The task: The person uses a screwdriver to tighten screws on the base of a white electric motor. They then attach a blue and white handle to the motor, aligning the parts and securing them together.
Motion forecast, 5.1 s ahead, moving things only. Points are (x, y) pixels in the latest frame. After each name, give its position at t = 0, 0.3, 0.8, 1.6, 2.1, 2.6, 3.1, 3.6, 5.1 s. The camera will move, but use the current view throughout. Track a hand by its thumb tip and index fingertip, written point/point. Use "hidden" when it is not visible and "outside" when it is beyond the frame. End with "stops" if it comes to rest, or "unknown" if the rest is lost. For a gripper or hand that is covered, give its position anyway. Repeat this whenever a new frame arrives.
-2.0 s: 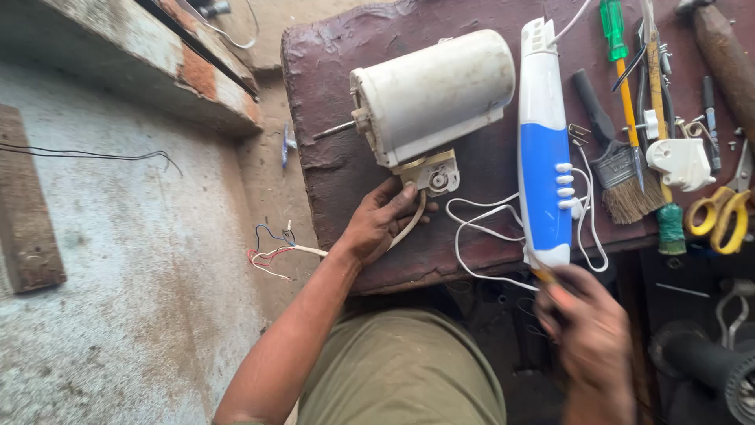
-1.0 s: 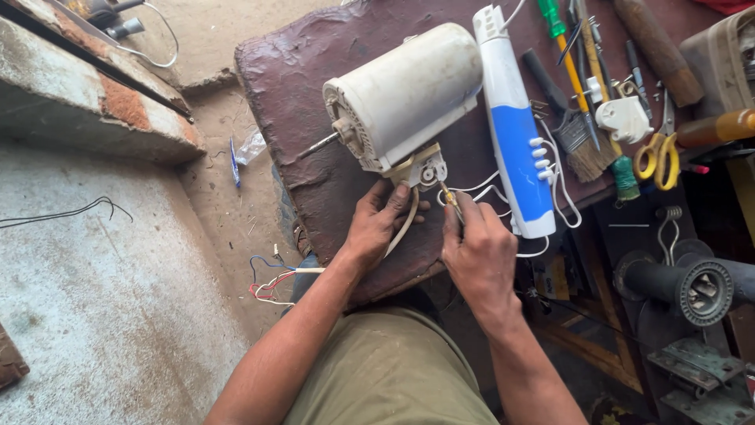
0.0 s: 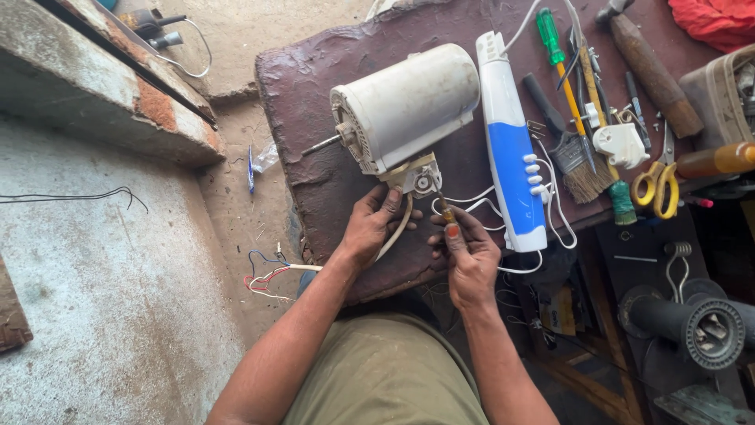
small amber-handled screwdriver: (448, 215) (466, 198) (469, 171) (438, 211) (433, 212) (427, 219) (429, 219) (425, 215) (436, 217)
right hand: (449, 228)/(449, 208) (447, 211)/(462, 200) (458, 178)/(471, 172) (439, 221)/(444, 203) (429, 219)/(439, 201) (426, 228)/(431, 212) (427, 226)/(428, 217) (417, 220)/(425, 208) (427, 215)/(434, 200)

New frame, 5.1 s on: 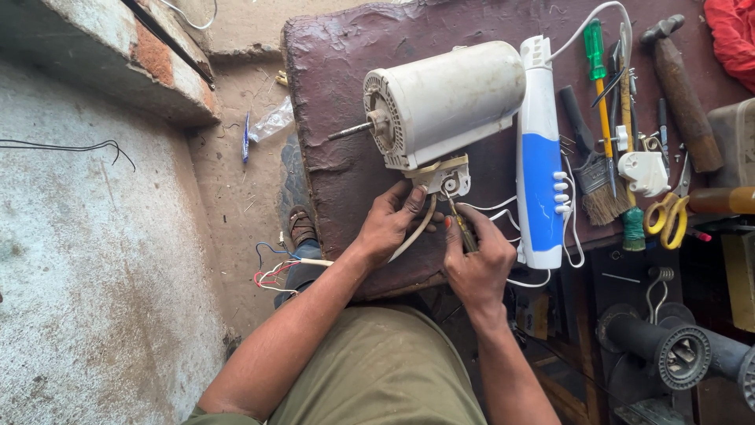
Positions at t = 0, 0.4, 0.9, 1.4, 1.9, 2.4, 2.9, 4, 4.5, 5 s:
small amber-handled screwdriver: (460, 222) (458, 222) (455, 219) (458, 221) (464, 229) (469, 215) (467, 186) (445, 171) (490, 200) (510, 222)
left hand: (419, 188)/(434, 187) (419, 187)/(433, 184) (429, 200)/(413, 188) (444, 186)/(443, 171) (420, 203)/(419, 188) (423, 207)/(417, 190) (425, 205)/(420, 188) (426, 205)/(421, 189) (424, 207)/(419, 188) (430, 200)/(458, 183)
right hand: (451, 219)/(461, 204) (448, 221)/(460, 206) (445, 220)/(458, 206) (448, 220)/(461, 206) (454, 230)/(468, 217) (462, 211)/(468, 198) (463, 191)/(463, 176) (466, 170)/(471, 177) (491, 209)/(491, 194) (507, 229)/(512, 209)

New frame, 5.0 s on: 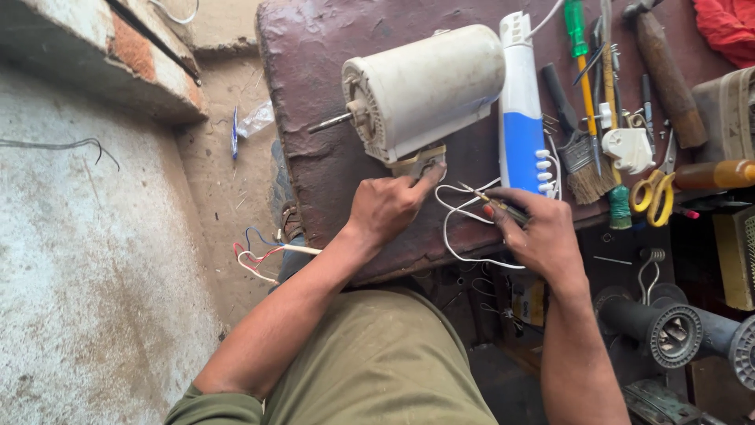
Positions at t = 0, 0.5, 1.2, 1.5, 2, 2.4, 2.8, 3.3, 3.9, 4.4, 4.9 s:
small amber-handled screwdriver: (492, 202) (490, 209) (469, 190) (474, 194) (474, 190) (471, 186) (474, 184) (470, 161) (460, 149) (465, 154) (458, 158)
left hand: (413, 183)/(439, 165) (401, 201)/(393, 191) (396, 188)/(385, 169) (405, 186)/(407, 170) (410, 173)/(391, 169) (412, 171)/(389, 168) (408, 173)/(389, 168) stops
right hand: (489, 208)/(493, 188) (483, 212)/(488, 194) (457, 190)/(459, 173) (464, 196)/(473, 180) (465, 191)/(472, 177) (472, 188)/(470, 173) (485, 189)/(474, 175) (500, 161)/(478, 150) (470, 153)/(469, 152) (483, 152)/(471, 150) (457, 160)/(482, 149)

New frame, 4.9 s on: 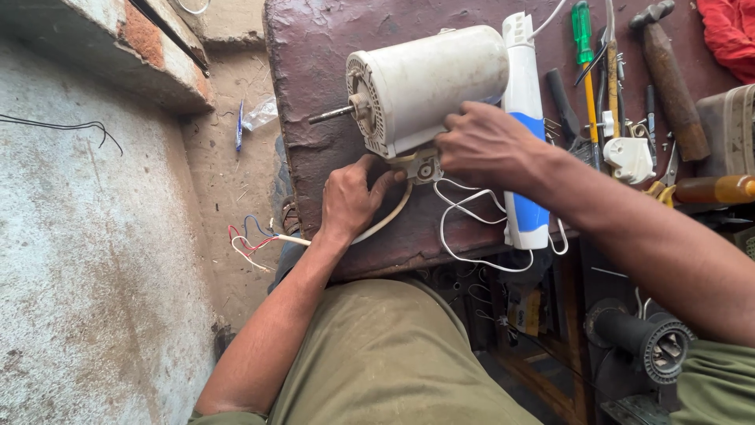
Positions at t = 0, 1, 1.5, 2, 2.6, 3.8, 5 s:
small amber-handled screwdriver: (457, 162) (444, 169) (466, 186) (444, 201) (441, 187) (451, 200) (470, 184)
right hand: (456, 164)/(481, 154) (451, 150)/(469, 153) (475, 182)/(459, 156) (435, 185)/(441, 166) (442, 186)/(443, 174) (434, 182)/(448, 171) (453, 186)/(469, 167)

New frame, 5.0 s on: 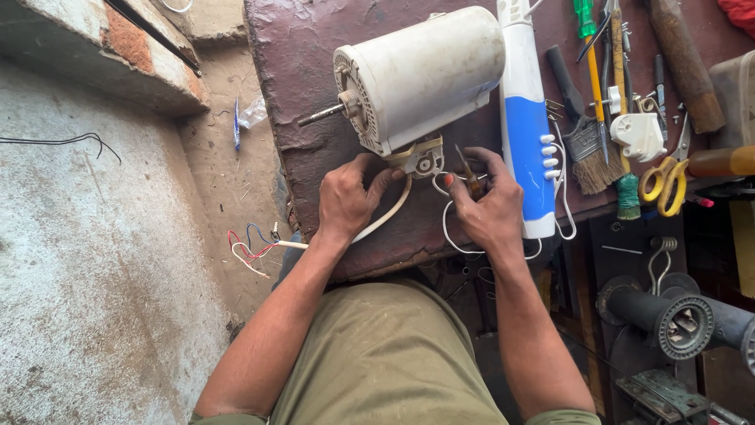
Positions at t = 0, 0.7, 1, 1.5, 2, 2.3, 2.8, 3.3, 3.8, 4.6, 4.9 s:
small amber-handled screwdriver: (470, 176) (458, 184) (469, 182) (455, 155) (468, 165) (437, 172) (466, 185) (466, 211) (439, 241) (485, 158) (464, 156)
left hand: (399, 170)/(381, 167) (400, 171)/(383, 169) (400, 171)/(383, 169) (399, 171)/(382, 168) (400, 173)/(383, 169) (398, 173)/(381, 170) (396, 172)/(380, 169) (259, 137)/(287, 150) (320, 222)/(315, 202) (361, 171)/(370, 156) (373, 170)/(369, 162)
right hand: (452, 180)/(468, 158) (459, 189)/(460, 175) (460, 178)/(460, 166) (456, 154)/(484, 162) (450, 172)/(465, 161) (432, 168)/(437, 154) (450, 170)/(456, 169) (445, 201)/(451, 196) (415, 232)/(421, 219) (480, 163)/(490, 142) (478, 168)/(474, 147)

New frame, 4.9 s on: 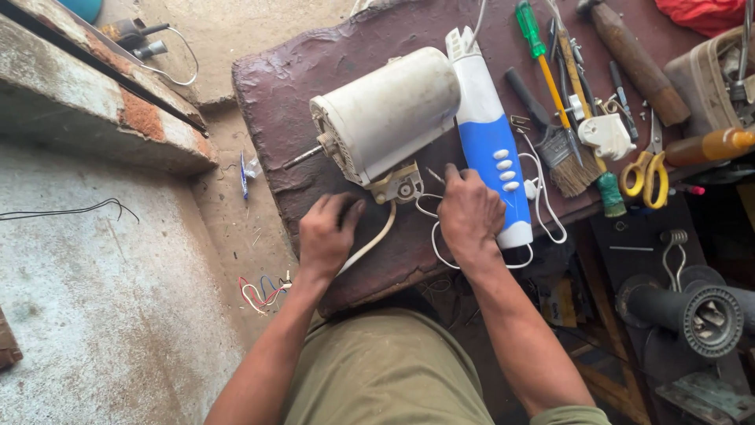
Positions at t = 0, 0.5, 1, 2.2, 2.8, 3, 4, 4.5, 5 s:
small amber-handled screwdriver: (441, 181) (440, 188) (417, 241) (442, 155) (441, 157) (469, 186) (469, 230) (511, 207) (430, 231)
left hand: (357, 207)/(353, 200) (322, 229)/(336, 235) (344, 221)/(368, 228) (322, 212)/(333, 224) (321, 220)/(332, 227) (317, 222)/(338, 223) (264, 229)/(278, 247) (176, 221)/(145, 222) (381, 218)/(362, 206)
right hand: (455, 190)/(449, 172) (457, 190)/(452, 184) (411, 235)/(408, 215) (430, 160)/(433, 151) (423, 164)/(426, 152) (421, 184)/(425, 174) (445, 233)/(454, 205) (505, 218)/(519, 197) (427, 233)/(426, 213)

